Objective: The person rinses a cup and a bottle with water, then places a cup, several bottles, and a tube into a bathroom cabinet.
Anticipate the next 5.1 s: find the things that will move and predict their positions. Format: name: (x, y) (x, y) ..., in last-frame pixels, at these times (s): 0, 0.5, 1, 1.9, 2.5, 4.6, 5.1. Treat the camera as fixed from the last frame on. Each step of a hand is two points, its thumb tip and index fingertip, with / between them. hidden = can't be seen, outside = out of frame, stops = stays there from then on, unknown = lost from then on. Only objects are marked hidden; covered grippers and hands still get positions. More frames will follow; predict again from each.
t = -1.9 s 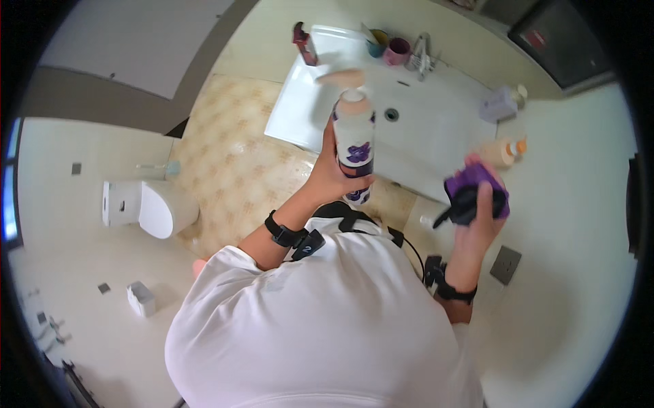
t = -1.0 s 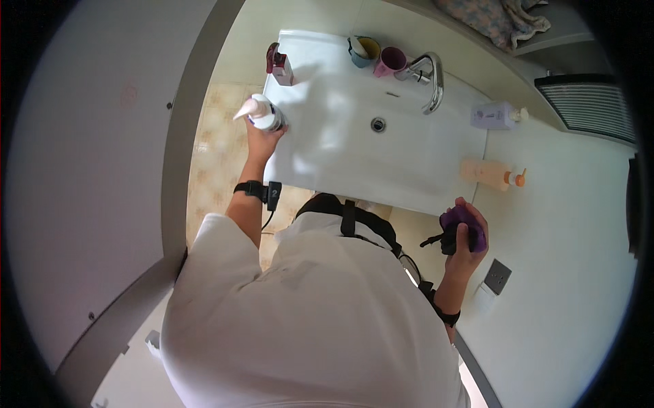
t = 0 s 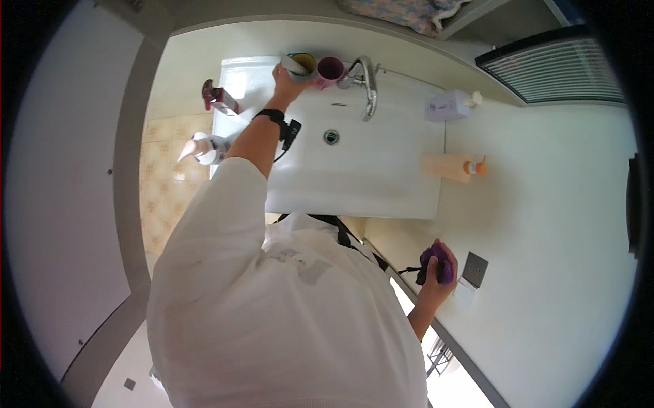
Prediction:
purple and black cloth: (434, 265) (445, 250) (434, 212) (468, 288) (499, 335) (412, 175) (415, 182)
teal cup with yellow inside: (300, 67) (294, 88) (321, 214) (381, 235) (439, 236) (302, 190) (320, 178)
white tube with dark cap: (293, 65) (272, 75) (313, 189) (429, 261) (481, 267) (316, 187) (329, 154)
left hand: (315, 81)/(291, 57) (293, 91)/(273, 74) (249, 187)/(316, 124) (369, 230)/(379, 181) (397, 228)/(422, 169) (303, 207)/(293, 177) (315, 183)/(305, 156)
right hand: (431, 257)/(442, 245) (443, 241)/(453, 228) (452, 162)/(424, 147) (417, 227)/(446, 173) (498, 319)/(543, 289) (407, 179)/(415, 164) (389, 143)/(393, 127)

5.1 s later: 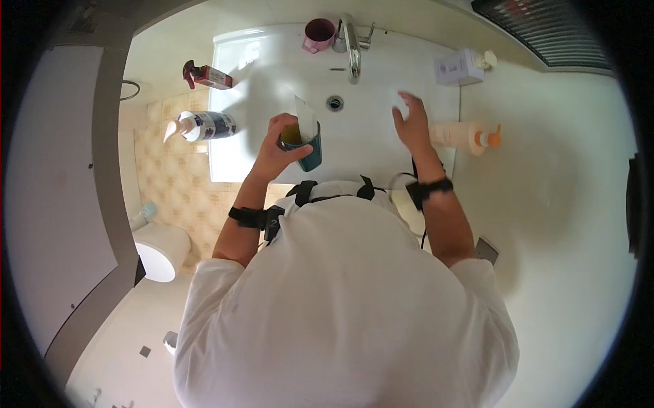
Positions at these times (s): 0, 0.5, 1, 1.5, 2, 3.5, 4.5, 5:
teal cup with yellow inside: (304, 146) (284, 174) (331, 135) (319, 141) (317, 147) (335, 134) (355, 103) (349, 101)
white tube with dark cap: (307, 120) (281, 150) (347, 106) (344, 100) (349, 100) (356, 109) (394, 121) (384, 102)
left hand: (307, 151)/(296, 123) (290, 175)/(275, 153) (345, 130)/(334, 111) (336, 138)/(326, 114) (331, 147)/(323, 122) (354, 129)/(326, 93) (352, 80)/(343, 88) (335, 84)/(337, 91)
right hand: (395, 108)/(399, 91) (383, 41)/(379, 26) (352, 107)/(348, 95) (354, 79)/(350, 81) (357, 78)/(354, 74) (351, 83)/(353, 86) (378, 115)/(385, 114) (372, 88)/(377, 89)

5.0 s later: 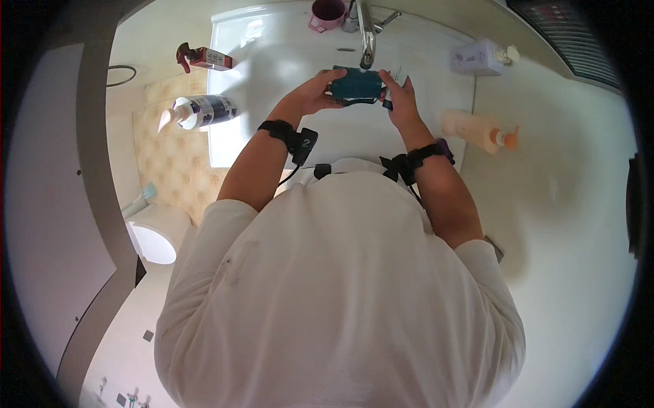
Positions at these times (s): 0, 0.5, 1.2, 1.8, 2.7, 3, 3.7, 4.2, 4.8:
teal cup with yellow inside: (357, 85) (357, 80) (356, 81) (368, 82) (350, 88) (345, 77) (352, 85) (351, 88) (348, 87)
white tube with dark cap: (393, 87) (387, 87) (384, 93) (384, 103) (387, 76) (386, 69) (384, 70) (382, 74) (379, 73)
left hand: (342, 66)/(343, 72) (340, 63)/(350, 68) (359, 75)/(351, 56) (375, 102)/(365, 67) (340, 74)/(346, 78) (329, 56)/(338, 63) (350, 70)/(352, 87) (347, 70)/(349, 92) (334, 66)/(342, 80)
right hand: (381, 72)/(387, 73) (372, 77)/(379, 70) (375, 75)/(375, 75) (378, 81)/(368, 81) (367, 78)/(372, 69) (367, 69)/(372, 63) (369, 70)/(373, 67) (368, 72)/(371, 67) (365, 75)/(366, 68)

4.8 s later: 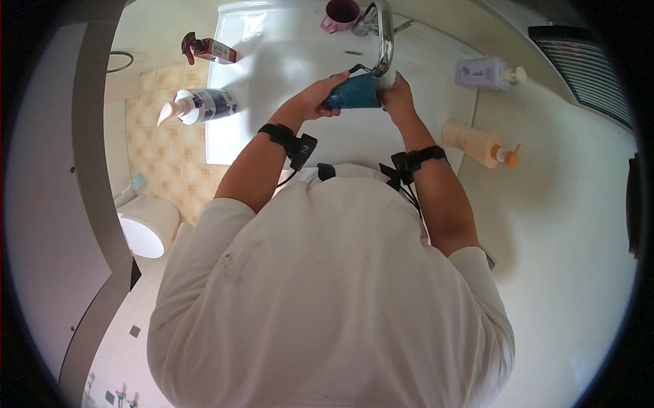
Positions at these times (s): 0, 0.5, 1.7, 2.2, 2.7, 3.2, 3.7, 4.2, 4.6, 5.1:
teal cup with yellow inside: (355, 92) (359, 87) (328, 90) (320, 109) (326, 121) (287, 41) (278, 15) stops
white tube with dark cap: (387, 81) (390, 83) (392, 94) (399, 122) (359, 131) (258, 37) (264, 5) stops
pink cup: (341, 15) (341, 15) (341, 15) (341, 15) (341, 15) (341, 15) (341, 15) (341, 14) (354, 64) (380, 87)
left hand: (344, 70)/(349, 84) (353, 82)/(354, 78) (321, 74)/(314, 81) (317, 94)/(306, 94) (329, 135)/(321, 92) (308, 51)/(271, 38) (296, 27)/(267, 16) (344, 28)/(325, 17) (341, 78)/(335, 75) (361, 71)/(363, 78)
right hand: (373, 81)/(375, 74) (374, 87)/(376, 84) (377, 96)/(386, 100) (394, 124)/(399, 122) (363, 105)/(368, 89) (366, 133)/(369, 114) (420, 168)/(426, 157) (414, 159)/(416, 149) (412, 170)/(413, 163) (396, 132)/(401, 123)

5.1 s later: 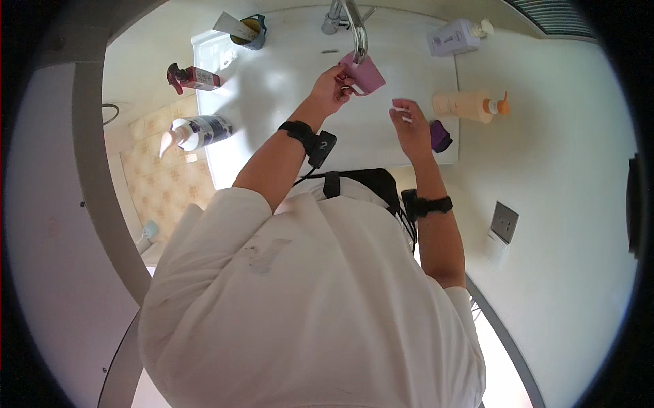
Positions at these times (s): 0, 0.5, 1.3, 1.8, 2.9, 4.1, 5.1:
pink cup: (363, 74) (349, 77) (353, 77) (348, 80) stops
left hand: (342, 66)/(345, 72) (334, 67)/(336, 80) (335, 65)/(338, 77) (339, 56)/(356, 62) (320, 68)/(345, 64) (321, 55)/(332, 71) (334, 64)/(340, 66)
right hand: (390, 114)/(392, 105) (344, 53)/(351, 57) (357, 51)/(342, 67) (348, 62)/(350, 59) (351, 64)/(351, 63) (346, 63)/(346, 53) (354, 73)/(350, 69)

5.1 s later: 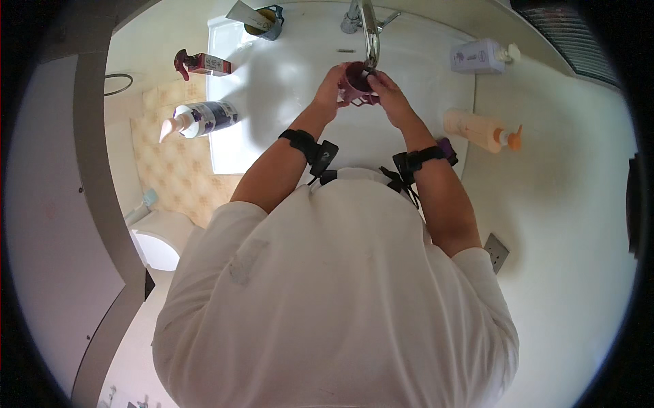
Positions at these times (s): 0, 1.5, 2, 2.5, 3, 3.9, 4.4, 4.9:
pink cup: (359, 83) (361, 92) (351, 101) (319, 95) (302, 34) (305, 17) stops
lavender pump bottle: (478, 56) (478, 56) (478, 56) (478, 56) (478, 56) (479, 59) (433, 71) (367, 82)
left hand: (347, 66)/(354, 67) (315, 86)/(324, 90) (333, 92)/(333, 93) (310, 85)/(323, 93) (320, 46)/(290, 33) (314, 101)/(302, 86) (314, 107)/(311, 98) (336, 65)/(337, 68)
right hand: (367, 77)/(364, 72) (365, 89)/(365, 96) (370, 92)/(369, 102) (376, 100)/(370, 114) (415, 117)/(404, 122) (477, 51)/(501, 65) (433, 72)/(453, 77) (395, 85)/(393, 82)

